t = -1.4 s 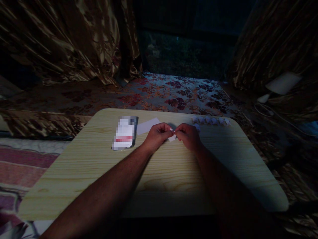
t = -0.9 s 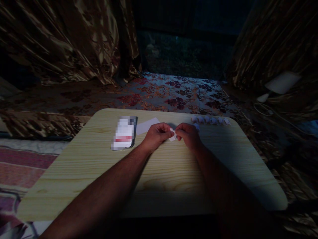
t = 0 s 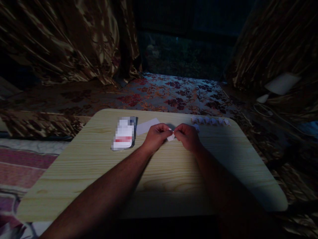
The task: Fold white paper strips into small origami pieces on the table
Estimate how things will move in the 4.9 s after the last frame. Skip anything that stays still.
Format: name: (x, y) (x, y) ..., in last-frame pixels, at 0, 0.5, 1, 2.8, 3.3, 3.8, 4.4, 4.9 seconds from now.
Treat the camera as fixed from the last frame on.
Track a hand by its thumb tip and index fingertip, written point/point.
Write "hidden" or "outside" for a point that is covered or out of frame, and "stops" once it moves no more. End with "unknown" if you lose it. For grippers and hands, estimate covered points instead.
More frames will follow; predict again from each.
small folded white origami piece: (171, 137) (171, 138) (172, 139) (173, 129) (174, 134) (173, 137) (174, 136) (174, 128)
left hand: (173, 132)/(170, 132) (173, 133)/(171, 133) (175, 134)/(171, 136) (172, 128)/(169, 127) (174, 133)/(173, 128) (174, 133)/(171, 132) (174, 132)/(172, 133) (172, 130)/(170, 125)
right hand: (175, 133)/(175, 134) (174, 134)/(175, 135) (175, 135)/(176, 137) (191, 121)/(185, 128) (175, 132)/(176, 132) (174, 133)/(175, 134) (175, 132)/(176, 133) (177, 131)/(180, 126)

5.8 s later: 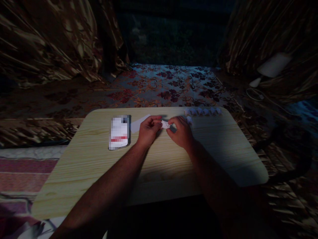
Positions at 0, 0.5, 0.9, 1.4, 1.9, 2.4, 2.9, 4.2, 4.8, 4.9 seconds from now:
small folded white origami piece: (165, 124) (166, 125) (179, 117) (197, 117) (196, 118) (197, 117) hidden (196, 119) stops
white paper strip: (140, 123) (140, 123) (140, 123) (140, 123) (140, 123) (140, 123) (140, 123) (154, 123) stops
left hand: (163, 125)/(161, 118) (163, 126)/(161, 118) (164, 124)/(162, 118) (164, 124)/(163, 119) (163, 124)/(162, 119) (164, 124)/(162, 119) (164, 128)/(166, 124) (156, 128)/(154, 124) (154, 125)/(153, 126) (152, 124)/(151, 126)
right hand: (170, 129)/(168, 126) (169, 130)/(167, 118) (182, 121)/(183, 113) (199, 119)/(200, 119) (199, 121)/(200, 119) (198, 120)/(200, 119) (189, 119)/(191, 114) (171, 129)/(168, 128) stops

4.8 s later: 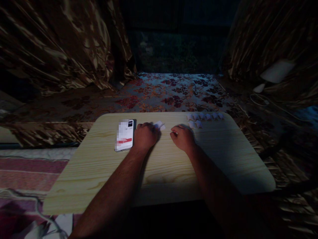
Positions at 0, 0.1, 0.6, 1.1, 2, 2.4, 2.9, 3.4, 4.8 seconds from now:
white paper strip: (157, 126) (156, 126) (157, 126) (154, 124) (169, 131) (168, 133) stops
left hand: (157, 129)/(156, 130) (156, 127)/(155, 129) (157, 131)/(157, 131) (152, 126)/(153, 126) (164, 126)/(163, 124) (164, 125)/(163, 126) (167, 127)/(164, 126) (166, 127)/(165, 125) (172, 131)/(170, 128)
right hand: (173, 133)/(171, 132) (173, 133)/(171, 131) (173, 133)/(171, 132) (173, 133)/(171, 132) (174, 126)/(175, 128) (173, 127)/(174, 129) (175, 124)/(174, 124) (168, 132)/(171, 128) (173, 126)/(173, 127)

